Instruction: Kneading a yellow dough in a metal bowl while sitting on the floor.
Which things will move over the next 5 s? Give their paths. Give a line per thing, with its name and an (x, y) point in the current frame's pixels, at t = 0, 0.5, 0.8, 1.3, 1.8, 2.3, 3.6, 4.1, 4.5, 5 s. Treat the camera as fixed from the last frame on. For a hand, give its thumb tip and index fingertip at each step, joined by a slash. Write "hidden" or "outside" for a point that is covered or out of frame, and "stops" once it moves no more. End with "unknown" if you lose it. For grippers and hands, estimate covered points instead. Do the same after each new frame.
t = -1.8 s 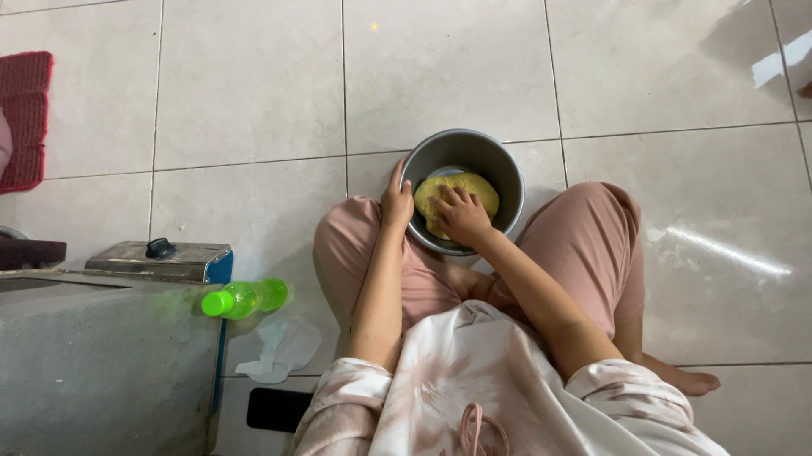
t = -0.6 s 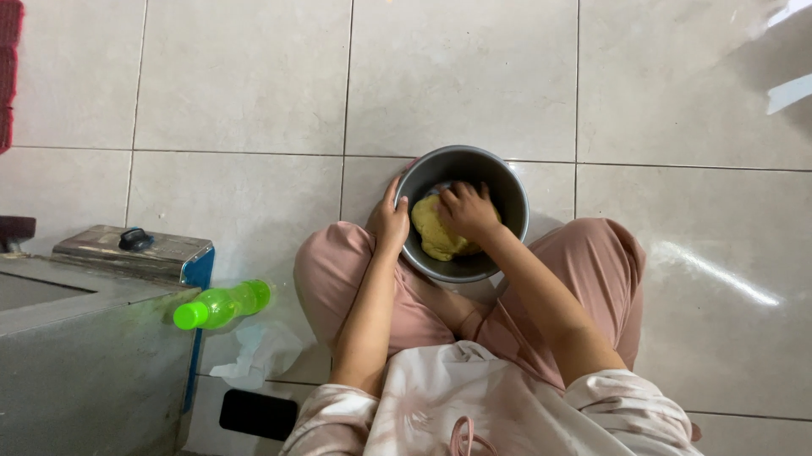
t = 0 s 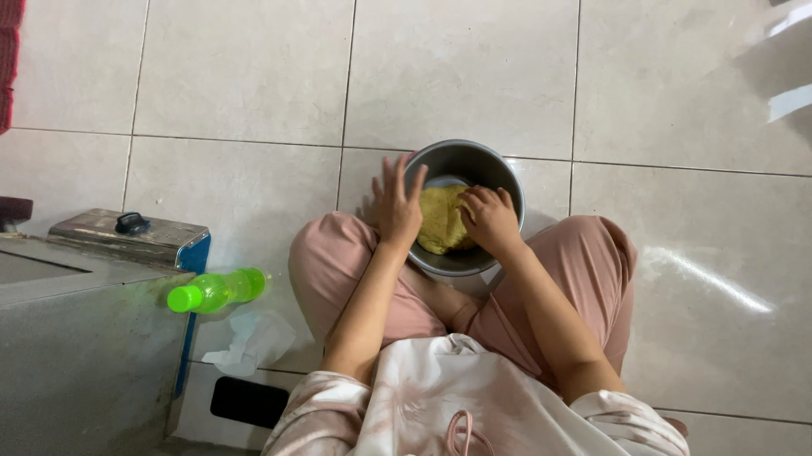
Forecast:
left hand: (410, 192)/(424, 165) (474, 227)/(476, 207) (481, 234)/(481, 209) (475, 211)/(478, 209) (472, 209)/(477, 202) (474, 212)/(477, 200) (465, 194)/(456, 181) (462, 179)/(455, 188) (404, 187)/(408, 154) (406, 184)/(407, 157)
right hand: (460, 211)/(459, 197) (492, 196)/(488, 184) (494, 196)/(489, 185) (492, 198)/(488, 186) (492, 198)/(489, 187) (494, 198)/(489, 188) (492, 200)/(490, 188) (493, 199)/(492, 185) (423, 198)/(428, 184) (430, 201)/(432, 187)

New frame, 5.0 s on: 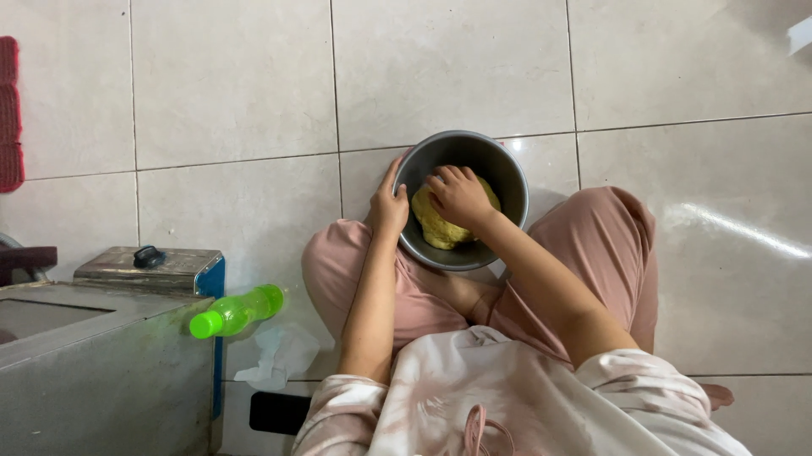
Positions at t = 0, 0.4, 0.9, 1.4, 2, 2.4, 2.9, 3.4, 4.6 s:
left hand: (402, 183)/(399, 155) (403, 178)/(398, 157) (401, 177)/(396, 158) (403, 178)/(399, 157) (471, 196)/(473, 179) (483, 200)/(474, 184) (484, 194)/(479, 175) (486, 189)/(482, 189) (398, 186)/(410, 170)
right hand: (430, 196)/(429, 182) (416, 216)/(419, 200) (405, 210)/(414, 202) (429, 193)/(441, 177) (498, 186)/(496, 172) (495, 189)/(493, 174) (495, 186)/(493, 173) (498, 186)/(495, 173) (413, 209)/(419, 191)

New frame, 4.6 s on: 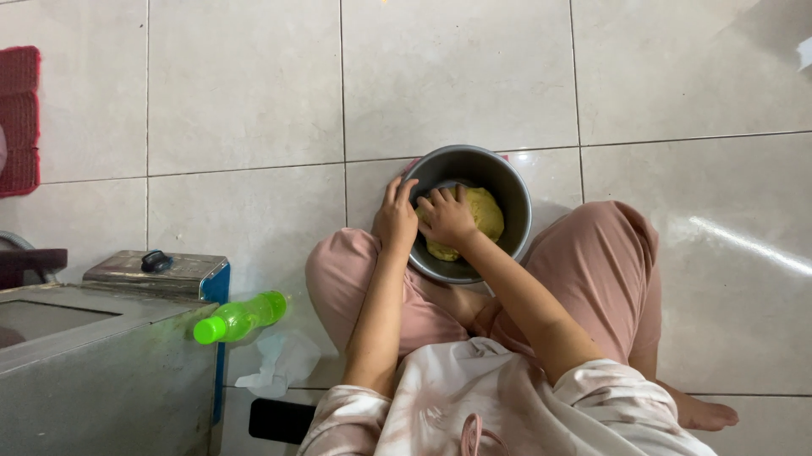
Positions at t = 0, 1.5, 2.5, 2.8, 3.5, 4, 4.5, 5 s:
left hand: (404, 197)/(416, 181) (403, 198)/(414, 182) (478, 226)/(478, 212) (474, 210)/(476, 187) (489, 224)/(493, 205) (456, 232)/(459, 215) (407, 197)/(412, 163) (407, 187)/(408, 162)
right hand: (418, 220)/(424, 202) (446, 212)/(451, 190) (489, 208)/(482, 200) (489, 206)/(485, 199) (492, 204)/(485, 191) (479, 204)/(477, 193) (450, 207)/(462, 190) (416, 221)/(423, 202)

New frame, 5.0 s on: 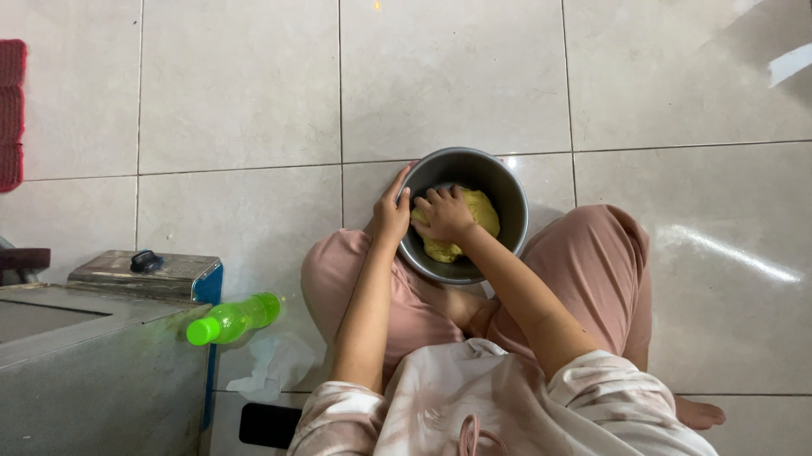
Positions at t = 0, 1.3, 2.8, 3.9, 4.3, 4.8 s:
left hand: (407, 187)/(408, 162) (407, 186)/(406, 162) (489, 220)/(487, 197) (495, 210)/(493, 205) (453, 195)/(437, 197) (459, 192)/(458, 185)
right hand: (414, 222)/(421, 202) (442, 205)/(450, 185) (511, 201)/(502, 179) (512, 202)/(500, 189) stops

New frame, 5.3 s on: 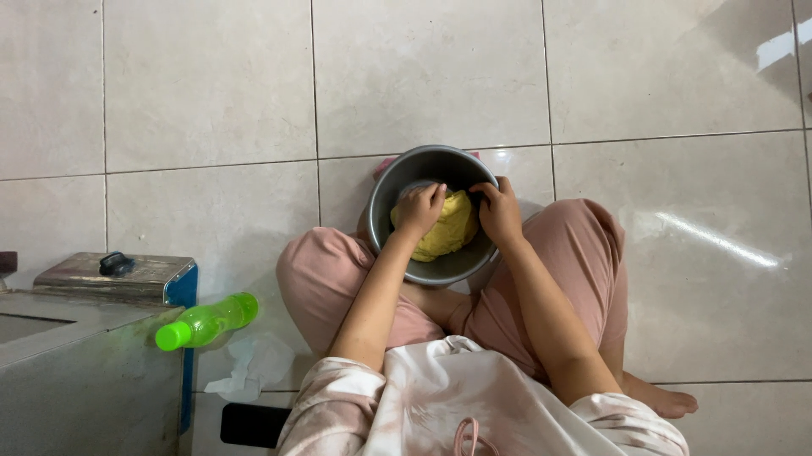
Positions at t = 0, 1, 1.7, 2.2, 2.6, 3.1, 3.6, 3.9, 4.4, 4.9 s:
left hand: (447, 187)/(437, 202) (434, 204)/(437, 190) (385, 191)/(387, 167) (380, 185)/(382, 169) (381, 184)/(380, 169) (382, 185)/(382, 170) (380, 184)/(380, 174) (380, 186)/(378, 172) (464, 208)/(449, 190) (454, 203)/(457, 184)
right hand: (488, 198)/(475, 191) (477, 199)/(471, 182) (422, 214)/(428, 208) (392, 226)/(401, 213) (391, 230)/(388, 201) (397, 239)/(397, 224) (428, 205)/(446, 198) (448, 222)/(453, 216) (476, 198)/(475, 191) (479, 199)/(476, 192)

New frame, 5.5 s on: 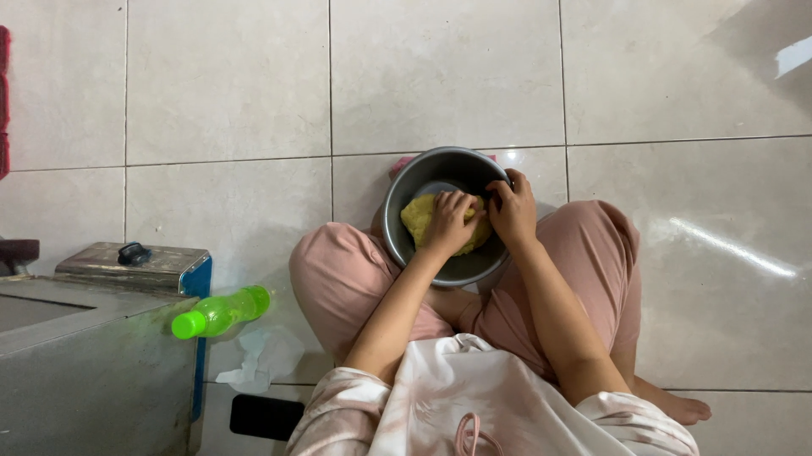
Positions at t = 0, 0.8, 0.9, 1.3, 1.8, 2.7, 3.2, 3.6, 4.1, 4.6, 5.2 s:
left hand: (483, 211)/(473, 212) (434, 189)/(442, 186) (417, 190)/(424, 186) (399, 198)/(415, 182) (407, 209)/(422, 201) (407, 202)/(416, 197) (438, 204)/(443, 192) (450, 214)/(452, 216) (482, 211)/(473, 195) (452, 196)/(441, 192) (427, 194)/(435, 194)
right hand: (496, 197)/(493, 190) (474, 194)/(469, 187) (443, 201)/(439, 189) (412, 223)/(421, 203) (425, 220)/(430, 192) (423, 226)/(426, 202) (498, 193)/(506, 162) (494, 193)/(500, 163) (496, 193)/(500, 161) (493, 196)/(496, 162) (437, 200)/(440, 182)

